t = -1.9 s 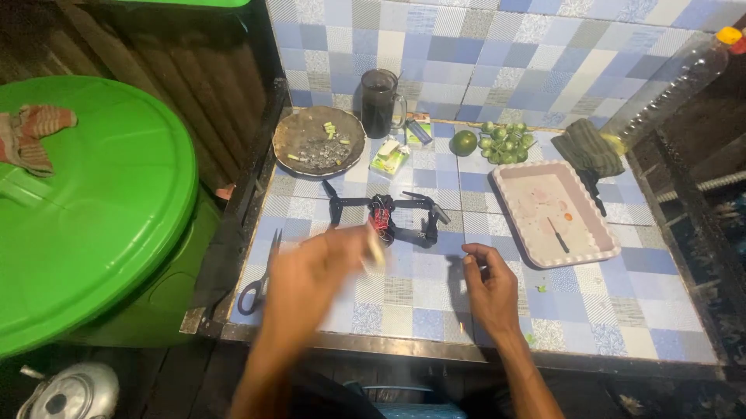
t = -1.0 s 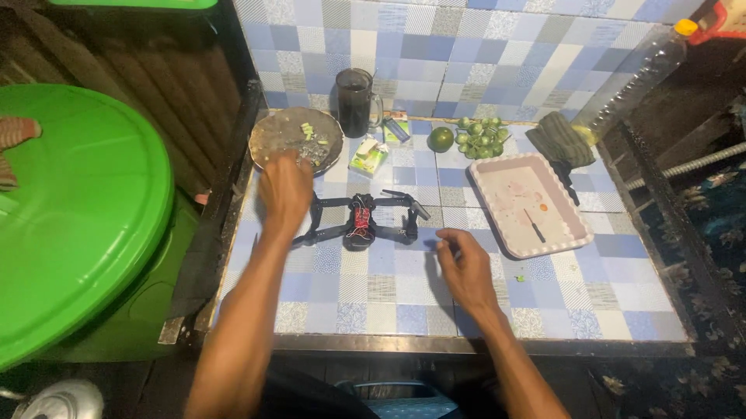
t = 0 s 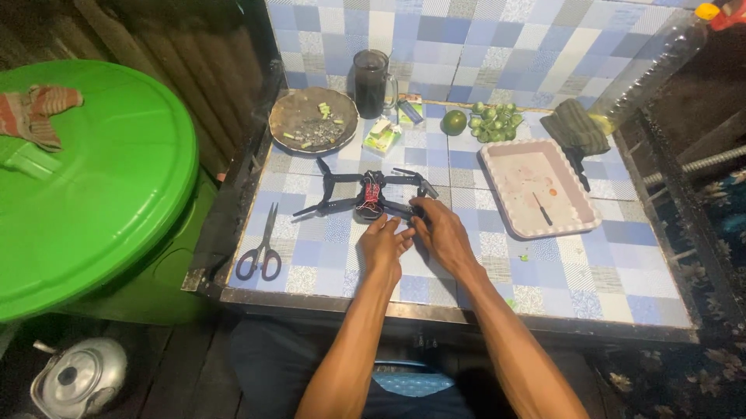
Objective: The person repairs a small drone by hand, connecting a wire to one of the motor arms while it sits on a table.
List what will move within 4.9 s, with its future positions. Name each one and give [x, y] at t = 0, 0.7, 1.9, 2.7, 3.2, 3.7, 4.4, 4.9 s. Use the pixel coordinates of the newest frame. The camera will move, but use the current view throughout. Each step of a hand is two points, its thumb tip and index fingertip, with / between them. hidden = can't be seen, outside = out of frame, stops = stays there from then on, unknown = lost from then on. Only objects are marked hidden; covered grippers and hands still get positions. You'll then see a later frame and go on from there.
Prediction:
left hand: [396, 221]/[387, 216] [388, 223]/[380, 217] [399, 211]/[403, 217] stops
right hand: [414, 219]/[413, 200] [405, 216]/[405, 199] [424, 220]/[435, 210] [422, 218]/[434, 211] [423, 218]/[429, 208] [421, 222]/[427, 206] [408, 225]/[412, 210] [425, 225]/[431, 218]

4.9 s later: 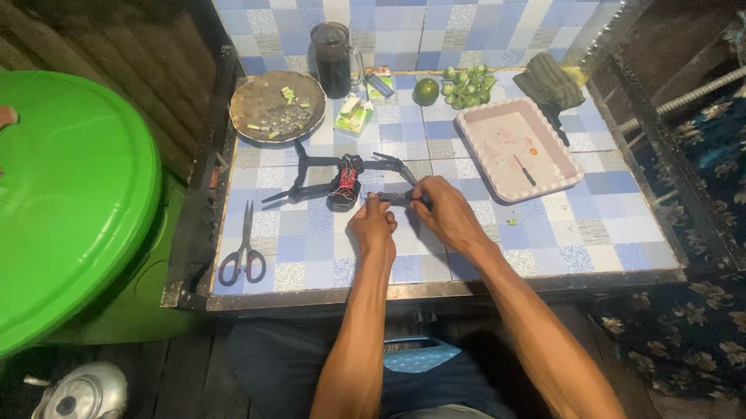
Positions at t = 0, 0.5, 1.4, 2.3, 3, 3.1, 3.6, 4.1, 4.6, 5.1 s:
black folding propeller: hidden [421, 190] hidden [421, 191] [398, 185] [395, 190] [403, 187] [411, 185] [419, 183] [408, 185]
right hand: [410, 206]/[416, 197] [434, 198]/[437, 195] [401, 199]/[393, 191] [432, 211]/[423, 204] [414, 172]/[406, 175] [404, 176]/[397, 178] [409, 203]/[397, 194] [408, 215]/[396, 206] [439, 194]/[430, 185] [408, 178]/[400, 172]

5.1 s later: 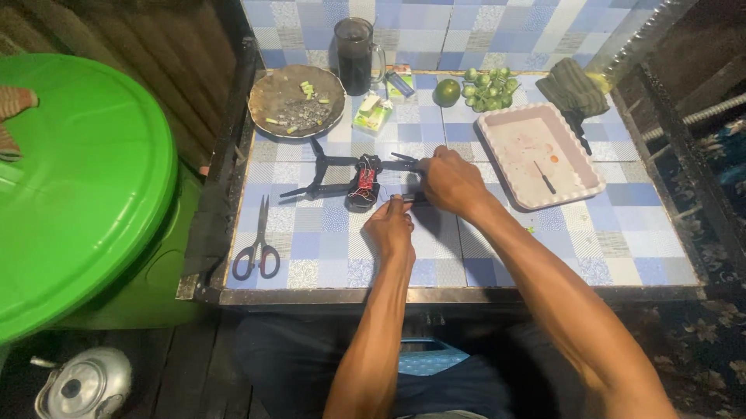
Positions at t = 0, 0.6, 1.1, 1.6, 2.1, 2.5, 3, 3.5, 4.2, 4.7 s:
black folding propeller: [429, 185] [415, 187] [438, 190] [435, 187] [437, 191] [439, 195] [445, 195] [453, 193] [435, 194] [447, 195]
right hand: [429, 178]/[420, 172] [427, 184]/[423, 180] [439, 212]/[436, 212] [453, 185]/[449, 181] [409, 195]/[414, 195] [433, 216]/[438, 212] [434, 176]/[426, 182] [429, 157]/[416, 155] [427, 171]/[406, 176] [432, 170]/[435, 171]

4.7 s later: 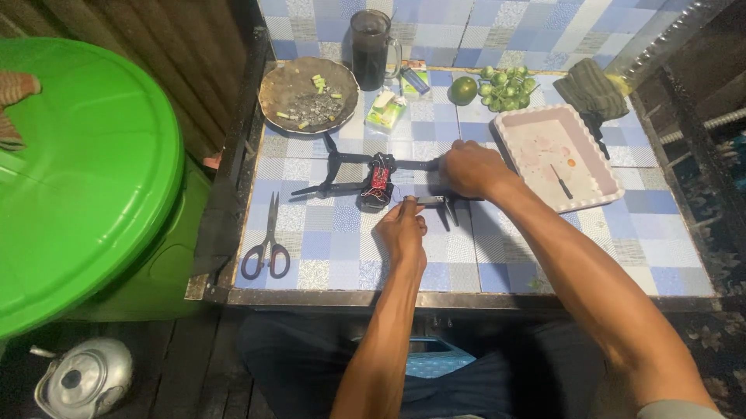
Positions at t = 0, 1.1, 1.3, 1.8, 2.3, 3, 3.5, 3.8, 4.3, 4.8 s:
right hand: [444, 172]/[448, 173] [430, 166]/[412, 167] [437, 176]/[425, 179] [468, 175]/[456, 166] [463, 177]/[453, 174] [338, 181]/[333, 175] [318, 204]/[299, 193] [418, 158]/[420, 159] [457, 155]/[444, 151] [420, 159]/[410, 155]

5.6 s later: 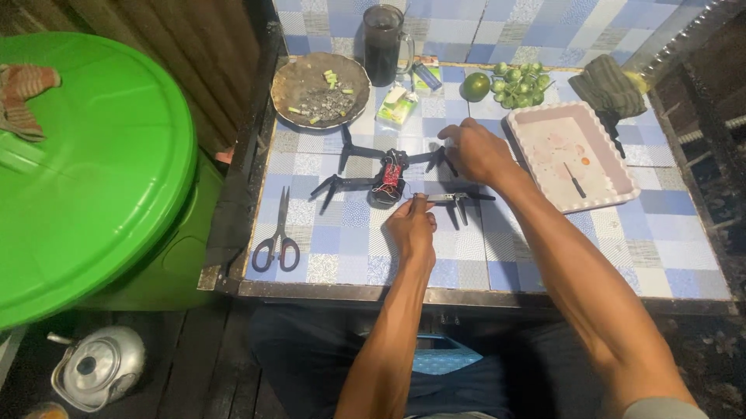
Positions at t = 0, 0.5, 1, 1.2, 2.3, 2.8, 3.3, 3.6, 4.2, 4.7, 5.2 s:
black folding propeller: [477, 194] [470, 202] [473, 190] [472, 188] [466, 201] [462, 204] [461, 209] [460, 207] [486, 197] [507, 190] [512, 201]
left hand: [423, 194]/[430, 200] [419, 194]/[426, 199] [421, 195]/[429, 201] [422, 195]/[429, 201] [442, 199]/[431, 202] stops
right hand: [449, 153]/[444, 137] [475, 219]/[478, 198] [485, 195]/[477, 179] [482, 193]/[475, 170] [454, 211]/[460, 197] [449, 213]/[460, 203] [449, 214]/[455, 198] [451, 214]/[455, 200] [461, 193]/[464, 189] [517, 165]/[519, 163] [523, 179]/[517, 176]

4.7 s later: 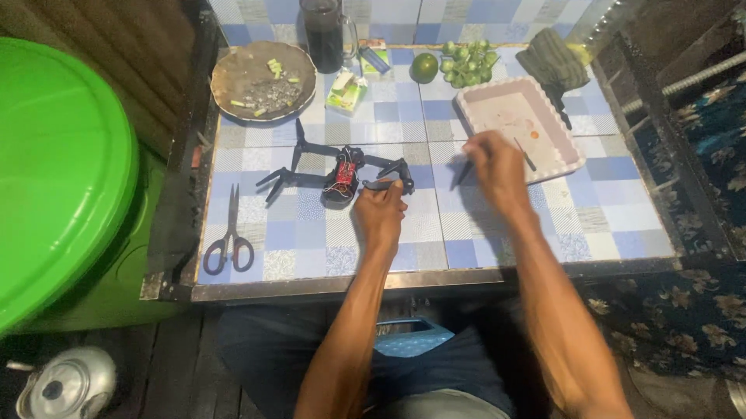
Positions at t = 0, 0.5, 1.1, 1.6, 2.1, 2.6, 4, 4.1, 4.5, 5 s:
right hand: [470, 147]/[472, 144] [478, 160]/[471, 157] [494, 172]/[498, 157] [474, 185]/[473, 171] [418, 190]/[414, 181] [411, 200]/[412, 190] [412, 192]/[416, 187] stops

